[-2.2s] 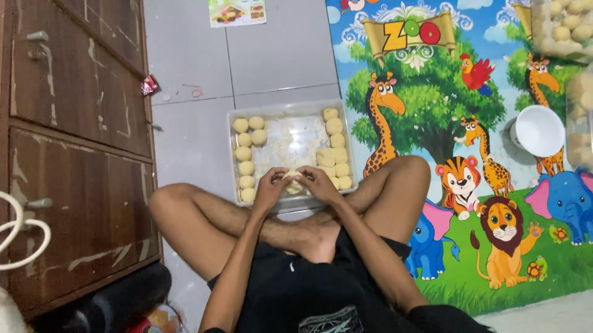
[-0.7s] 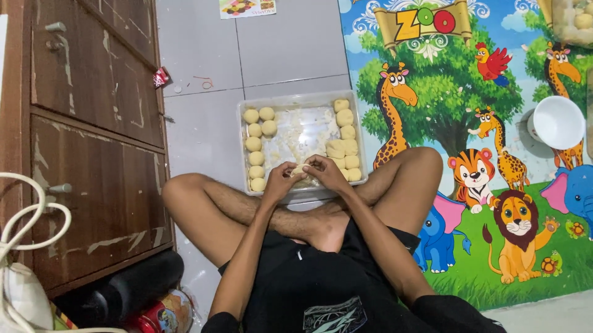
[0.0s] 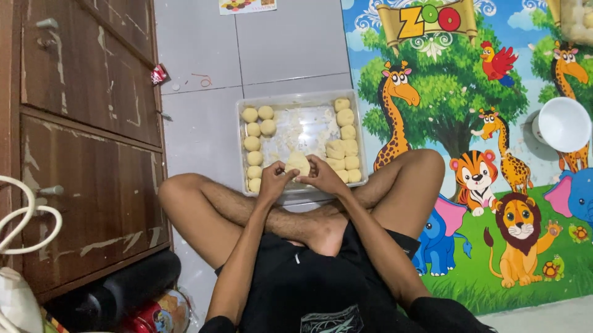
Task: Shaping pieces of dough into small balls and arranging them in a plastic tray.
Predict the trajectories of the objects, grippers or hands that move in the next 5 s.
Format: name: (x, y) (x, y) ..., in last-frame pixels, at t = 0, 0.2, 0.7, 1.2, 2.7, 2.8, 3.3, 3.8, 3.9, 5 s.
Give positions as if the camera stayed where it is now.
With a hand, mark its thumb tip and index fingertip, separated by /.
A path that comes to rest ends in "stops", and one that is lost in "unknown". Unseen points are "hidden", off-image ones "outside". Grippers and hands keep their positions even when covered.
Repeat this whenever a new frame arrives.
left hand: (301, 171)/(289, 174) (301, 169)/(293, 168) (301, 167)/(291, 176) (306, 176)/(298, 171) (302, 166)/(299, 162) (301, 164)/(298, 161) (298, 165)/(297, 156) (296, 163)/(297, 154) (295, 162)/(297, 153) (302, 164)/(298, 165)
right hand: (298, 178)/(299, 160) (300, 175)/(299, 167) (302, 172)/(301, 163) (305, 167)/(308, 166) (310, 163)/(310, 157) (310, 162)/(310, 156) (315, 163)/(314, 157) (315, 162)/(312, 160) (315, 162)/(312, 160) (301, 174)/(309, 177)

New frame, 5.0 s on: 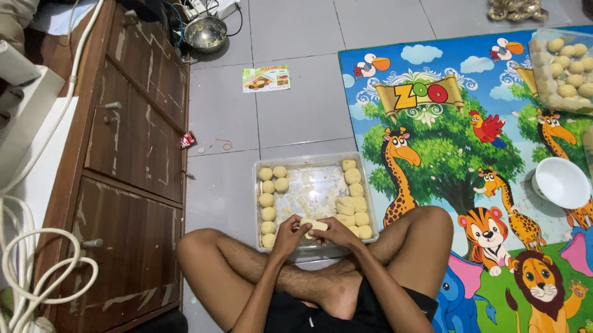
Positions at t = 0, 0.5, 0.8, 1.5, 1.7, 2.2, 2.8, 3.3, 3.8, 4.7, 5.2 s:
pale yellow piece of dough: (314, 227) (316, 223) (309, 219) (302, 222) (301, 219) (309, 222) (311, 227) (312, 228) (312, 229) (315, 225) (315, 224)
left hand: (310, 223)/(306, 225) (310, 220)/(306, 236) (301, 216)/(302, 232) (302, 217)/(300, 216) (302, 218)/(299, 214) (312, 226)/(312, 220) (310, 223)/(313, 233) (307, 222)/(306, 234) (309, 223)/(305, 243) (317, 228)/(309, 245) (308, 222)/(304, 242)
right hand: (310, 233)/(316, 236) (315, 225)/(320, 233) (314, 225)/(311, 225) (313, 228)/(311, 227) (314, 232)/(308, 226) (310, 230)/(318, 235) (312, 221)/(320, 231) (310, 227)/(319, 234) (315, 222)/(319, 234) (319, 215)/(322, 229) (311, 226)/(315, 227)

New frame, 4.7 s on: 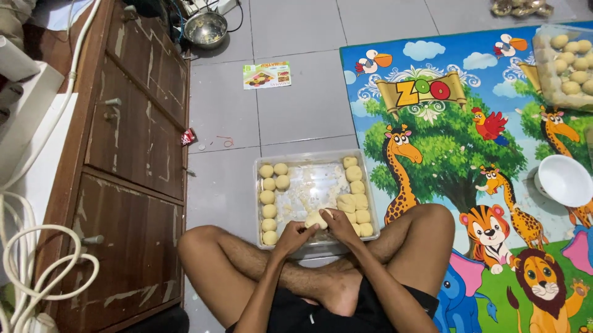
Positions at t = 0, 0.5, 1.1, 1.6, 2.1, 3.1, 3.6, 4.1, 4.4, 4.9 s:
left hand: (318, 224)/(309, 240) (309, 218)/(305, 238) (317, 228)/(311, 232) (316, 230)/(306, 235) (317, 231)/(303, 237) (311, 220)/(307, 219) (304, 222)/(301, 228) (303, 218)/(303, 215) stops
right hand: (320, 211)/(323, 225) (312, 222)/(316, 223) (312, 222)/(313, 224) (313, 217)/(315, 217) (314, 216)/(316, 210) (318, 214)/(317, 213) (313, 220)/(314, 217) (310, 220)/(313, 216) (307, 224)/(310, 216) (308, 228)/(310, 226)

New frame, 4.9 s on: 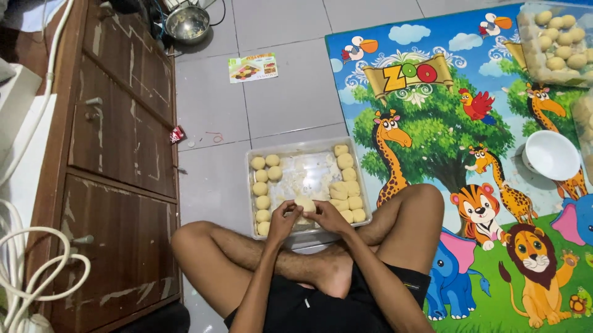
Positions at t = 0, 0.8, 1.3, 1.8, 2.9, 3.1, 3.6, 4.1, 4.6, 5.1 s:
pale yellow piece of dough: (304, 206) (305, 210) (306, 205) (298, 204) (300, 206) (300, 206) (297, 210) (305, 198) (294, 209) (288, 210)
left hand: (302, 207)/(300, 205) (301, 204)/(300, 199) (299, 205)/(295, 196) (294, 206)/(289, 197) (297, 206)/(294, 206) (299, 208)/(295, 207) (300, 207)/(296, 219) (301, 207)/(296, 205) stops
right hand: (305, 215)/(307, 213) (305, 215)/(306, 209) (311, 202)/(314, 196) (304, 213)/(300, 204) (302, 206)/(302, 201) (301, 208)/(305, 203) (301, 207)/(302, 204) (306, 201)/(308, 195) (301, 215)/(296, 209) (297, 215)/(304, 208)

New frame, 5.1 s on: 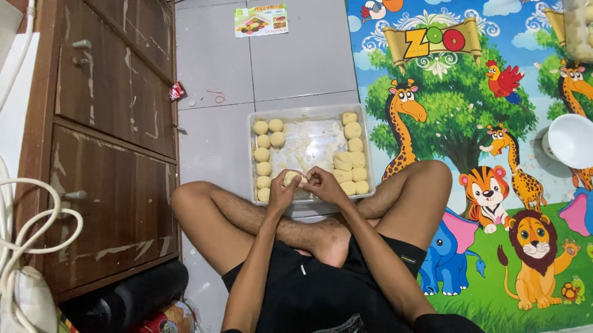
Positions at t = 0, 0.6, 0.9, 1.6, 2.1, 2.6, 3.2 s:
left hand: (301, 177)/(301, 173) (299, 172)/(308, 173) (297, 168)/(305, 173) (318, 193)/(314, 169) (305, 176)/(309, 177) (303, 173)/(308, 171) (287, 165)/(298, 181)
right hand: (302, 185)/(310, 179) (302, 184)/(308, 195) (301, 183)/(306, 195) (303, 181)/(316, 196) (306, 170)/(310, 192) (304, 174)/(305, 190) (301, 186)/(299, 191)

